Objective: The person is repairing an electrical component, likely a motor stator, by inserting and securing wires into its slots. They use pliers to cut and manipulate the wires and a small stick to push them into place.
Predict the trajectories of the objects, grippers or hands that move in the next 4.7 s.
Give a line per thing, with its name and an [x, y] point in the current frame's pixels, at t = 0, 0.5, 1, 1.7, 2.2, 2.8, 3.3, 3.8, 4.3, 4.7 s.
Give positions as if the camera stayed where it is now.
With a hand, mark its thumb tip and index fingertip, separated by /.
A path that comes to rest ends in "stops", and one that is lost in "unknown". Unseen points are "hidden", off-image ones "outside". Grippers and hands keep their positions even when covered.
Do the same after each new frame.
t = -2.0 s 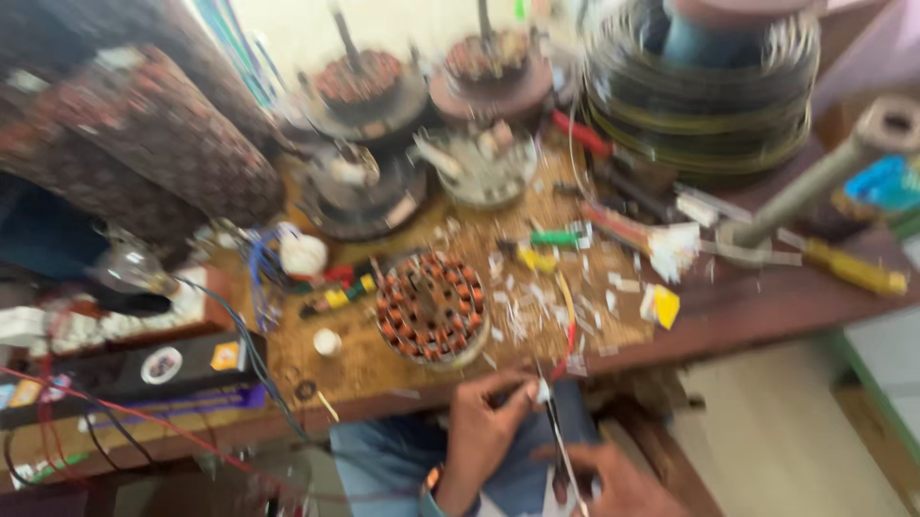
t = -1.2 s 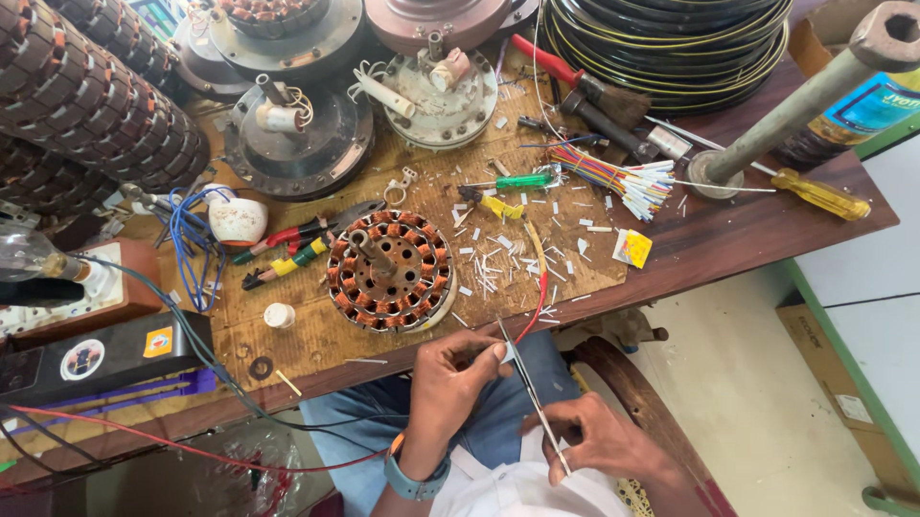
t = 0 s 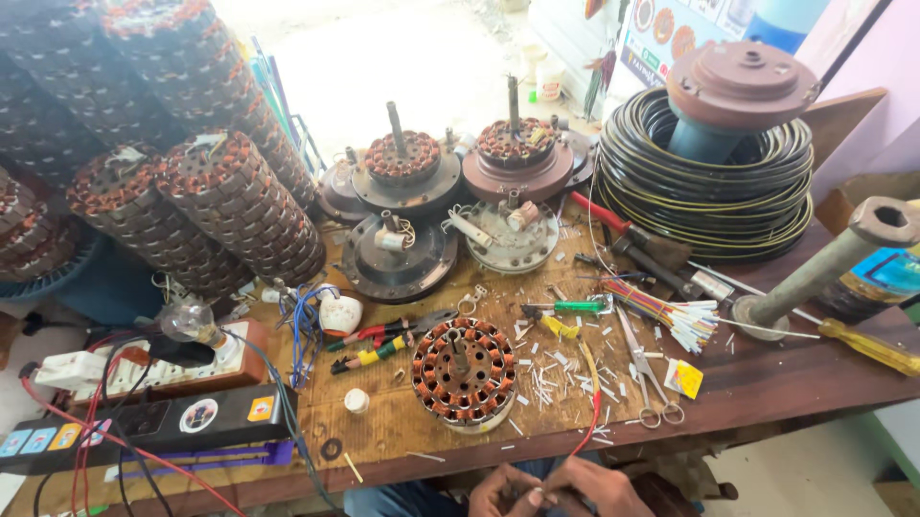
small white insulation paper piece: hidden hidden hidden hidden [557, 435] [583, 383] [627, 386] [636, 390] [601, 406] [527, 380]
left hand: [543, 483]/[540, 479] [549, 506]/[548, 503] unknown
right hand: [554, 497]/[555, 487] outside/[535, 502] [528, 485]/[529, 479] [544, 502]/[545, 491] [568, 445]/[569, 440] [593, 385]/[593, 378] [636, 385]/[636, 380] [648, 395]/[647, 392] [615, 406]/[614, 398] [534, 393]/[532, 381]

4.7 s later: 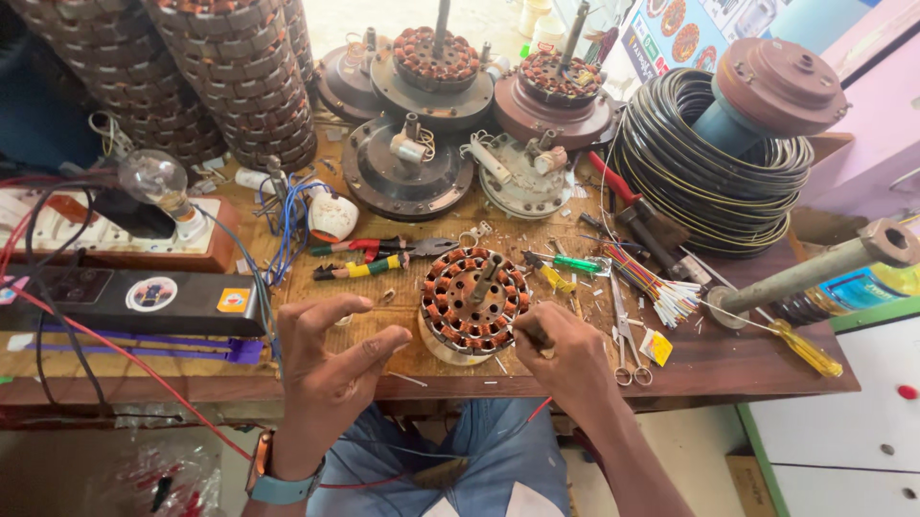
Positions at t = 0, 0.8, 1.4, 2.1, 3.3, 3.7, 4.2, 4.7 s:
left hand: [398, 344]/[403, 329] [414, 322]/[408, 303] [467, 339]/[470, 319] [495, 354]/[499, 341] [508, 351]/[510, 339] [502, 353]/[505, 342] [498, 363]/[507, 322] [495, 356]/[500, 326]
right hand: [519, 337]/[521, 324] [529, 333]/[529, 324] [508, 358]/[494, 320] [529, 368]/[527, 342] [614, 356]/[608, 366] [581, 334]/[582, 332] [540, 348]/[546, 339] [528, 353]/[523, 329]

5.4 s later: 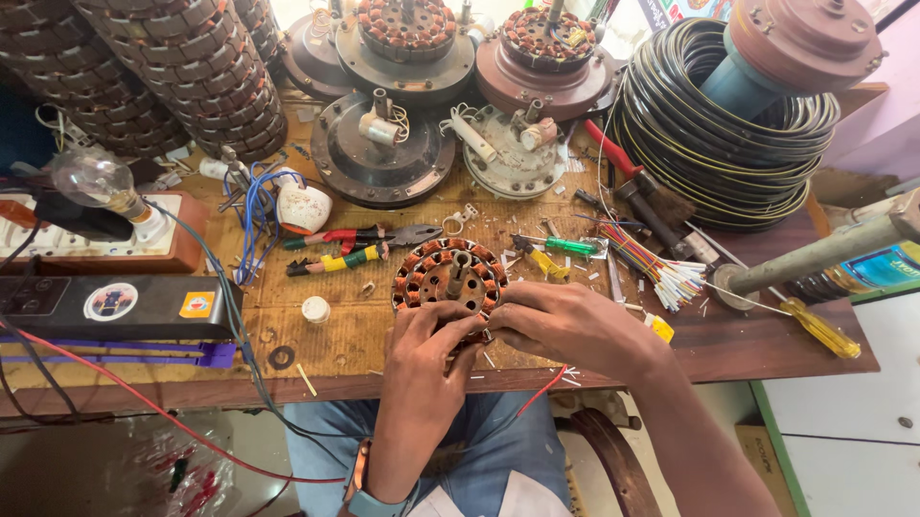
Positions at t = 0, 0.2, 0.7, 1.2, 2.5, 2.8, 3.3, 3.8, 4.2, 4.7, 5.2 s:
right hand: [504, 348]/[496, 322] [509, 348]/[495, 323] [508, 343]/[489, 321] [511, 347]/[485, 323] [503, 342]/[487, 324] [545, 388]/[515, 325] [534, 373]/[508, 305] [540, 348]/[517, 308] [544, 354]/[526, 325] [548, 396]/[517, 369] [540, 413]/[513, 386]

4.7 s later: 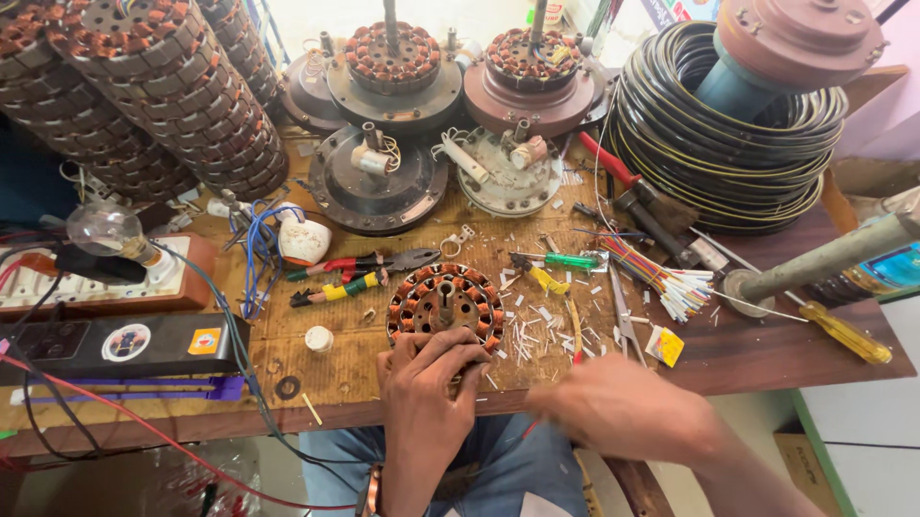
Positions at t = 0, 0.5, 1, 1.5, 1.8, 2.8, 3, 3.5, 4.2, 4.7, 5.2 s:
left hand: [484, 368]/[481, 356] [487, 366]/[481, 353] [488, 363]/[483, 352] [489, 362]/[484, 349] [490, 364]/[486, 347] [491, 365]/[488, 351] [479, 364]/[479, 349] [405, 333]/[379, 300] [399, 338]/[385, 309] [422, 339]/[389, 300] [359, 312]/[334, 285]
right hand: [556, 416]/[524, 389] [549, 434]/[520, 407] [527, 359]/[523, 338] [508, 364]/[506, 346] [511, 362]/[510, 344] [644, 349]/[642, 345] [539, 313]/[538, 303] [477, 315]/[472, 287] [505, 295]/[507, 293] [611, 312]/[599, 313] [624, 313]/[606, 313]

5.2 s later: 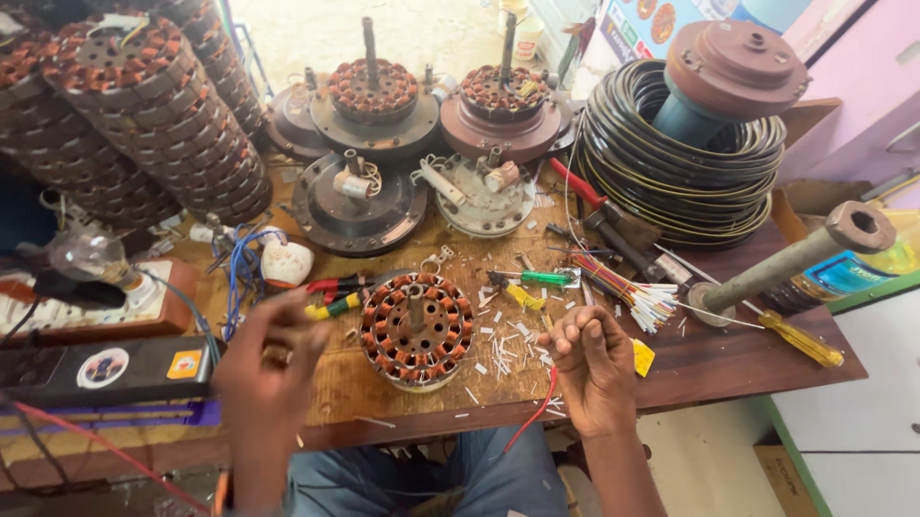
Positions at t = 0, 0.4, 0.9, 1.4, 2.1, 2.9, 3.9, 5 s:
left hand: [341, 332]/[316, 307] [445, 390]/[435, 357] [434, 392]/[432, 373] [426, 394]/[419, 373] [437, 386]/[433, 366] [485, 356]/[489, 337] [479, 337]/[482, 321] [537, 316]/[547, 279]
right hand: [594, 326]/[577, 326] [596, 333]/[581, 334] [583, 347]/[567, 348] [596, 358]/[575, 352] [616, 324]/[596, 321] [581, 305]/[561, 307] [600, 301]/[579, 301] [559, 300]/[556, 197]

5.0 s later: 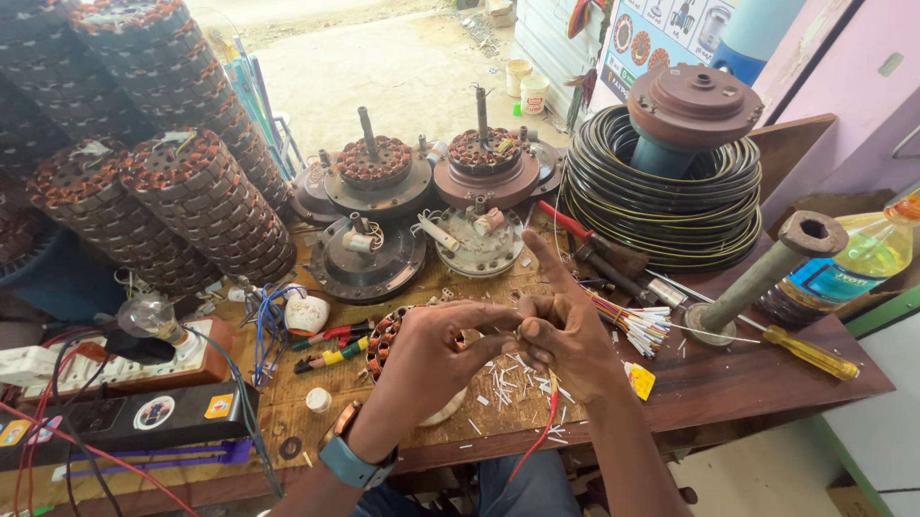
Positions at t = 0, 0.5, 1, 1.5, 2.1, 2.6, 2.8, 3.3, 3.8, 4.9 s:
copper-wound stator with shaft: [410, 348] [410, 348] [410, 348] [410, 348] [413, 355] [401, 375] [372, 358] [395, 364] stops
small thin stick: hidden [499, 324] [485, 342] [534, 328] hidden hidden hidden hidden hidden hidden
left hand: [511, 343]/[517, 309] [495, 341]/[497, 325] [481, 356]/[477, 343] [341, 378]/[344, 367] [386, 378]/[380, 355] [384, 373]/[388, 334] [367, 391]/[340, 356] [425, 442]/[419, 411] [450, 431]/[427, 393] [447, 424]/[428, 392]
right hand: [524, 325]/[527, 237] [523, 360]/[507, 316] [528, 354]/[520, 351] [547, 332]/[541, 337] [576, 376]/[564, 375] [530, 395]/[530, 399] [495, 381]/[490, 384] [466, 391]/[460, 385] [460, 401]/[454, 389] [461, 398]/[458, 384]

